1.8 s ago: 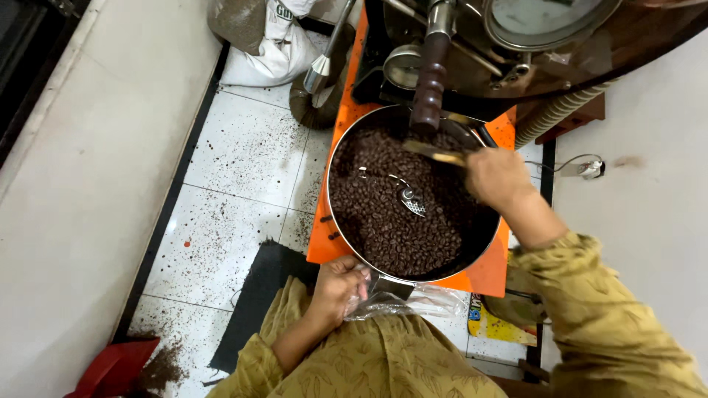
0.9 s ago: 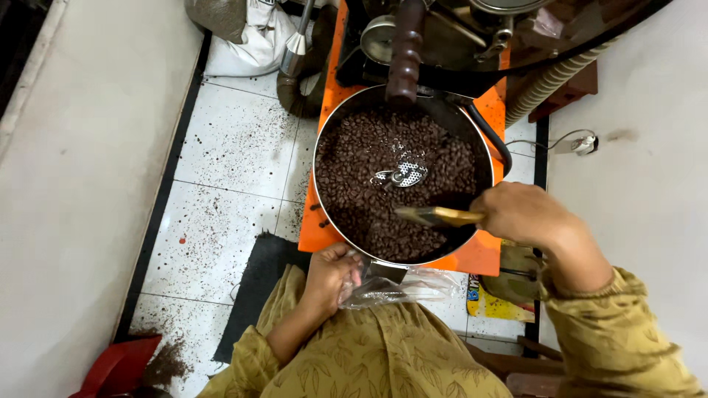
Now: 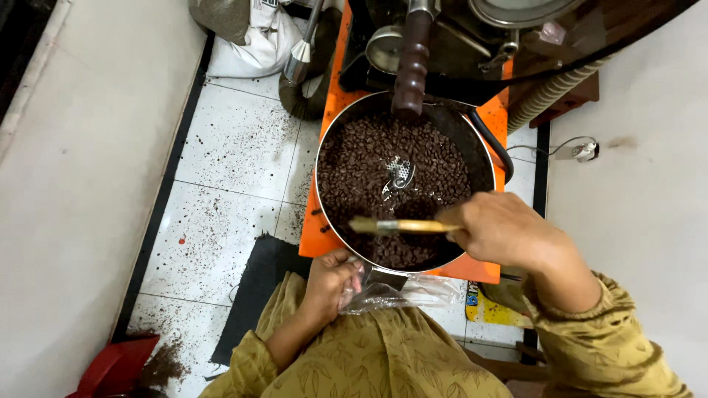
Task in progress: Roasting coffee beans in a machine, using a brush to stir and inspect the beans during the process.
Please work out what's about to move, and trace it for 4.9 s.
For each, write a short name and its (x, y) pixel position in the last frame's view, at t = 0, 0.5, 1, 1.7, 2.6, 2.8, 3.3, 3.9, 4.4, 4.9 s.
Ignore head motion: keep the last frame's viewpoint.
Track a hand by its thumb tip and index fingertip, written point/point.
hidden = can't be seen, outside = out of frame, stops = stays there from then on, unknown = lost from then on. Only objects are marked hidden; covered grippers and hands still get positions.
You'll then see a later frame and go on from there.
wooden-handled paint brush: (404, 226) (405, 137) (444, 219) (425, 241) (442, 222) (412, 246) (399, 131) (440, 227) (437, 232) (436, 236)
right hand: (453, 234)/(451, 239) (439, 153)/(436, 146) (488, 236)/(492, 239) (453, 243)/(456, 252) (482, 229)/(489, 231) (447, 254)/(446, 258) (438, 152)/(442, 151) (479, 237)/(483, 251) (467, 232)/(478, 241) (480, 241)/(493, 248)

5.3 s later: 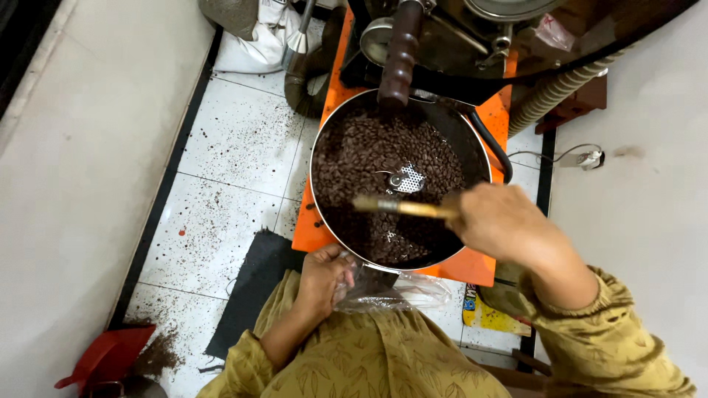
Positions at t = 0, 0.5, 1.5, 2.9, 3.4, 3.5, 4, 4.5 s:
wooden-handled paint brush: (405, 207) (438, 152) (402, 238) (447, 194) (412, 237) (420, 219) (420, 234) (428, 230)
right hand: (452, 229)/(463, 231) (474, 169)/(475, 173) (431, 242)/(432, 248) (488, 214)/(491, 212) (443, 254)/(451, 255) (454, 228)/(463, 234) (457, 237)/(449, 239) (448, 234)/(453, 235)

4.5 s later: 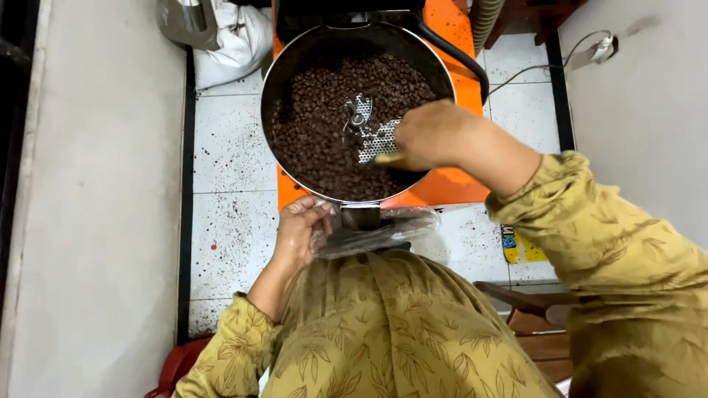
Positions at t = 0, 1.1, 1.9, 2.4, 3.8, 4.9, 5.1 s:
wooden-handled paint brush: (386, 159) (345, 164) (388, 82) (390, 162) (297, 119) (380, 173) (372, 165)
right hand: (404, 156)/(415, 158) (379, 160)/(385, 166) (418, 83)/(424, 91) (422, 158)/(421, 165) (333, 110)/(336, 113) (419, 164)/(411, 176) (417, 148)/(415, 166)

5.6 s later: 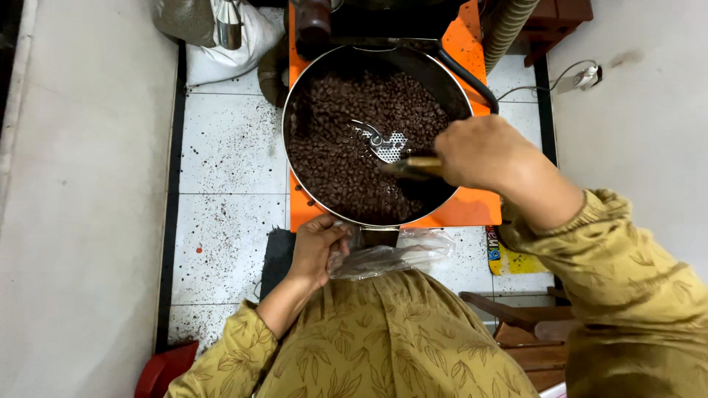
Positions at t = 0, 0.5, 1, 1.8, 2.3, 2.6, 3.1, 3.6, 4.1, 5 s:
wooden-handled paint brush: (416, 166) (394, 174) (354, 165) (361, 94) (422, 158) (402, 195) (405, 191) (361, 169) (393, 101) (393, 201)
right hand: (442, 172)/(457, 179) (433, 169)/(440, 176) (407, 167)/(413, 176) (397, 99)/(398, 103) (468, 165)/(470, 169) (451, 187)/(440, 197) (464, 179)/(466, 188) (419, 169)/(422, 169) (438, 113)/(437, 114) (442, 187)/(440, 201)

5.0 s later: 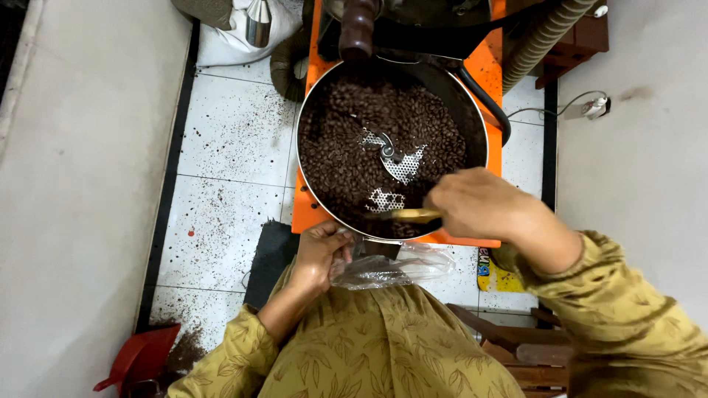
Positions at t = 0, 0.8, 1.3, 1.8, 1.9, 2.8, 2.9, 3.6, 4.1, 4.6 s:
wooden-handled paint brush: (404, 216) (475, 225) (472, 229) (490, 216) (490, 215) (471, 227) (472, 226) (448, 231) (459, 131) (409, 204)
left hand: (349, 231)/(351, 233) (347, 234)/(348, 238) (358, 241)/(360, 237) (360, 273)/(341, 247) (347, 278)/(324, 257) (330, 249)/(321, 241) (340, 247)/(334, 240) (345, 235)/(353, 236) (346, 239)/(350, 251) (347, 238)/(354, 243)
right hand: (455, 208)/(451, 222) (470, 258)/(475, 248) (430, 254)/(441, 248) (432, 249)/(442, 243) (433, 251)/(442, 244) (432, 259)/(440, 252) (431, 257)/(441, 249) (443, 267)/(448, 261) (502, 150)/(506, 147) (443, 216)/(453, 230)

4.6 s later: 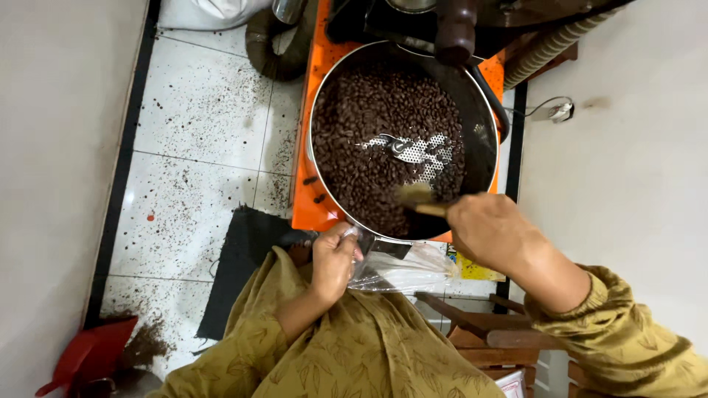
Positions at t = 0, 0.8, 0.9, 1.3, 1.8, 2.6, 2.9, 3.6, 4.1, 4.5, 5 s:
wooden-handled paint brush: (426, 202) (426, 181) (421, 163) (409, 105) (445, 191) (420, 210) (446, 197) (429, 209) (367, 191) (428, 206) (456, 142)
right hand: (462, 216)/(468, 230) (478, 195)/(494, 197) (478, 176)/(491, 185) (445, 124)/(446, 119) (488, 196)/(485, 202) (449, 207)/(432, 206) (482, 185)/(467, 183) (479, 211)/(469, 207) (407, 215)/(419, 218) (499, 214)/(503, 227) (486, 155)/(493, 163)

